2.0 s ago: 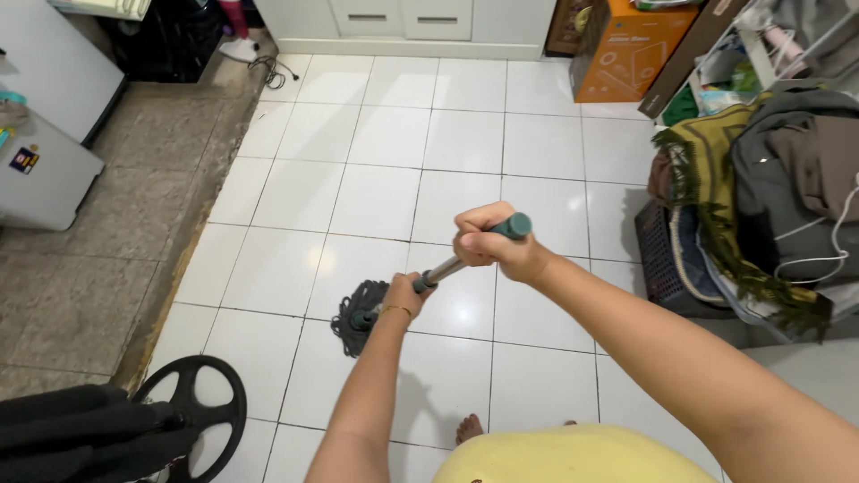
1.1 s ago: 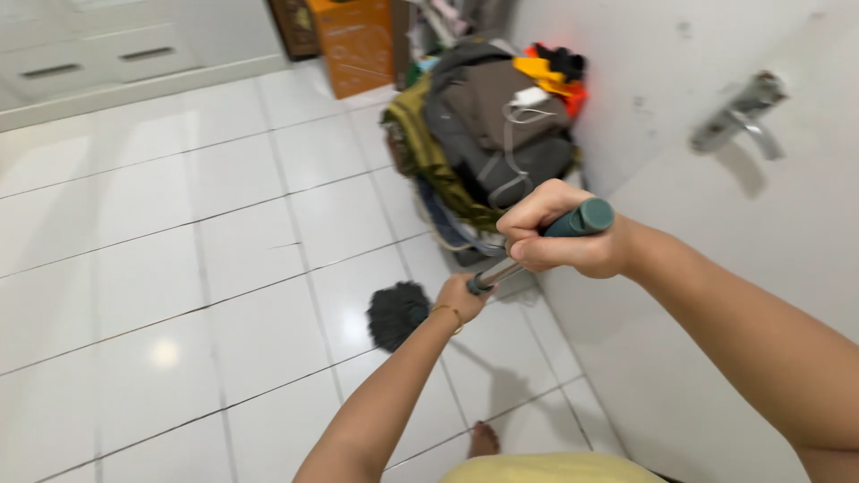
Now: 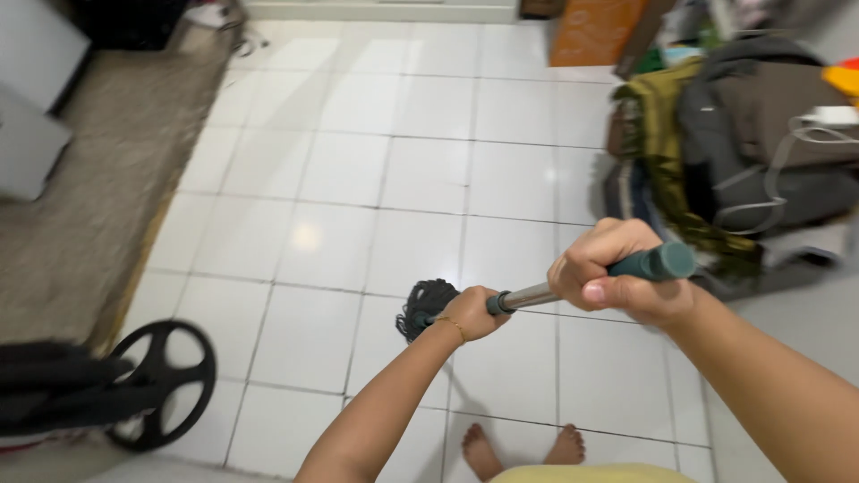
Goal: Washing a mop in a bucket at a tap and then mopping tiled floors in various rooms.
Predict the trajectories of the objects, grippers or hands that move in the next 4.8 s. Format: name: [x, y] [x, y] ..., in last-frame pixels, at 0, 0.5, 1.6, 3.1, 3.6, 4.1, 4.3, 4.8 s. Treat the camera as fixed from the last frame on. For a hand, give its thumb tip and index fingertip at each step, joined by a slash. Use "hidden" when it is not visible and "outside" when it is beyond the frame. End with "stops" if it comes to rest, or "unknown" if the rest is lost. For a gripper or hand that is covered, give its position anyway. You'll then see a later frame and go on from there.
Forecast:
string mop with green and metal handle: [499, 303] [373, 336] outside [528, 322] [602, 314] [785, 346] [775, 356] [574, 376]
left hand: [511, 316]/[508, 313] [371, 330]/[374, 326] [844, 363]/[831, 354] [509, 311]/[512, 301] [561, 304]/[568, 290] [767, 328]/[742, 324] [759, 339]/[729, 336] [561, 340]/[546, 344]
right hand: [584, 298]/[624, 289] [425, 363]/[451, 356] outside [610, 362]/[648, 368] [719, 378]/[743, 392] outside outside [718, 456]/[742, 434]

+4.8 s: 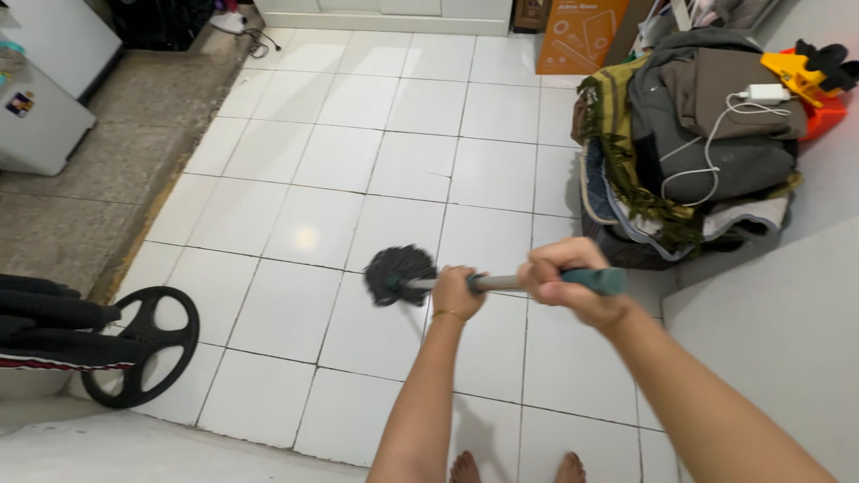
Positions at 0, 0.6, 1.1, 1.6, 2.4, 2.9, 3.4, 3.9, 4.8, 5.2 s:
string mop with green and metal handle: [478, 283] [559, 347] outside outside outside outside outside outside outside outside
left hand: [489, 276]/[477, 282] [532, 335]/[527, 326] outside [647, 434]/[633, 425] [483, 451]/[479, 422] outside outside outside outside outside
right hand: [542, 292]/[573, 286] [690, 389]/[717, 389] outside outside outside outside outside outside outside unknown

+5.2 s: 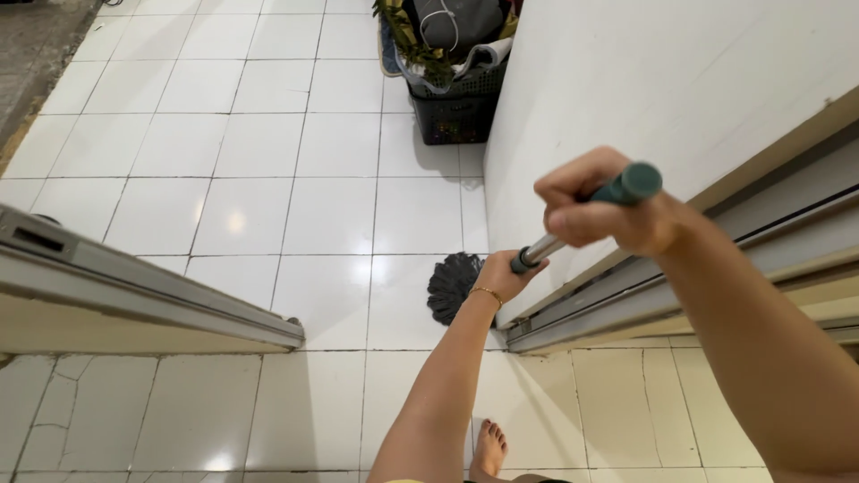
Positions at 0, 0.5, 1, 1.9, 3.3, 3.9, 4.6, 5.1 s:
string mop with green and metal handle: [522, 262] [372, 303] [448, 285] [481, 284] outside outside outside outside
left hand: [546, 265]/[536, 266] [392, 298]/[390, 296] [458, 285]/[455, 286] [499, 285]/[484, 295] [19, 442]/outside outside outside outside
right hand: [555, 227]/[606, 216] [402, 268]/[444, 257] [508, 267]/[550, 253] [543, 230]/[584, 216] outside outside outside outside

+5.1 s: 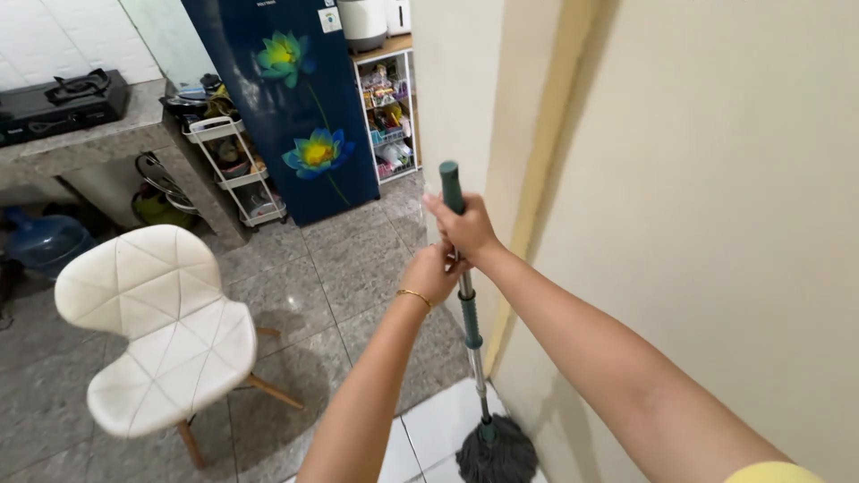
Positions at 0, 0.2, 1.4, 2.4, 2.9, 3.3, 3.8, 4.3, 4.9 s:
string mop with green and metal handle: [470, 315] [439, 239] [375, 86] [470, 50] [533, 52] [578, 34] [638, 41] [681, 29] [717, 28]
left hand: [469, 264]/[457, 258] [440, 174]/[432, 160] [397, 80]/[396, 71] [479, 75]/[481, 75] [539, 67]/[540, 72] [586, 52]/[591, 54] [637, 66]/[643, 65] [685, 55]/[691, 51] [714, 59]/[713, 61]
right hand: [428, 203]/[437, 219] [399, 95]/[408, 118] [378, 26]/[381, 32] [452, 24]/[456, 27] [519, 28]/[524, 32] [576, 21]/[577, 27] [638, 31]/[639, 35] [694, 19]/[698, 21] outside

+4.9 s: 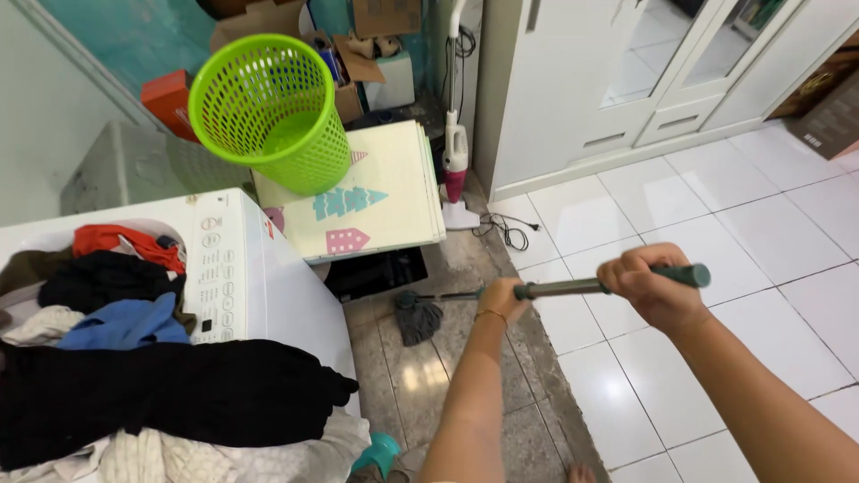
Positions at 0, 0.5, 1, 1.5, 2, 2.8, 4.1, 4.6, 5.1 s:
string mop with green and metal handle: [525, 291] [474, 266] [558, 241] [584, 256] [461, 332] [681, 313] [788, 429] [586, 346] [660, 377]
left hand: [531, 296]/[525, 294] [468, 272]/[460, 279] [541, 250]/[537, 254] [572, 268]/[568, 276] [451, 340]/[449, 341] [653, 316]/[650, 319] [716, 405]/[710, 410] [586, 362]/[564, 332] [601, 371]/[574, 338]
right hand: [630, 281]/[662, 284] [545, 230]/[572, 226] [669, 174]/[692, 186] [724, 199]/[761, 194] [555, 280]/[585, 287] outside outside [706, 385]/[727, 405] [735, 360]/[759, 384]

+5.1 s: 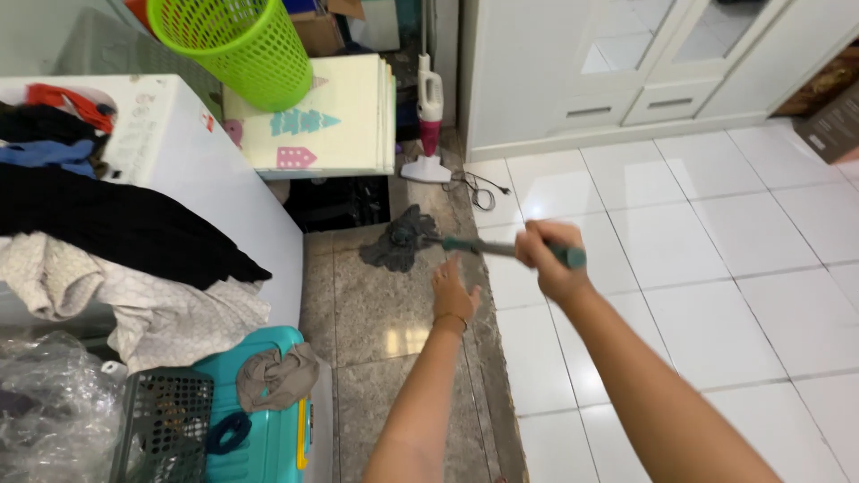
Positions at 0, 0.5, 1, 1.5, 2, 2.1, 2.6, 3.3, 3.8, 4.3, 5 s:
string mop with green and metal handle: [458, 244] [529, 278] [420, 275] [489, 279] [443, 371] [404, 392] [395, 468] outside outside outside outside
left hand: [478, 287]/[457, 253] [523, 291]/[521, 274] [418, 284]/[418, 270] [504, 291]/[499, 280] [473, 360]/[471, 365] [435, 375]/[436, 380] [414, 421]/[412, 415] outside outside outside outside
right hand: [520, 234]/[539, 259] [683, 264]/[706, 290] [501, 262]/[522, 273] [595, 189]/[645, 205] [549, 367]/[581, 407] [491, 400]/[525, 439] outside outside outside outside unknown

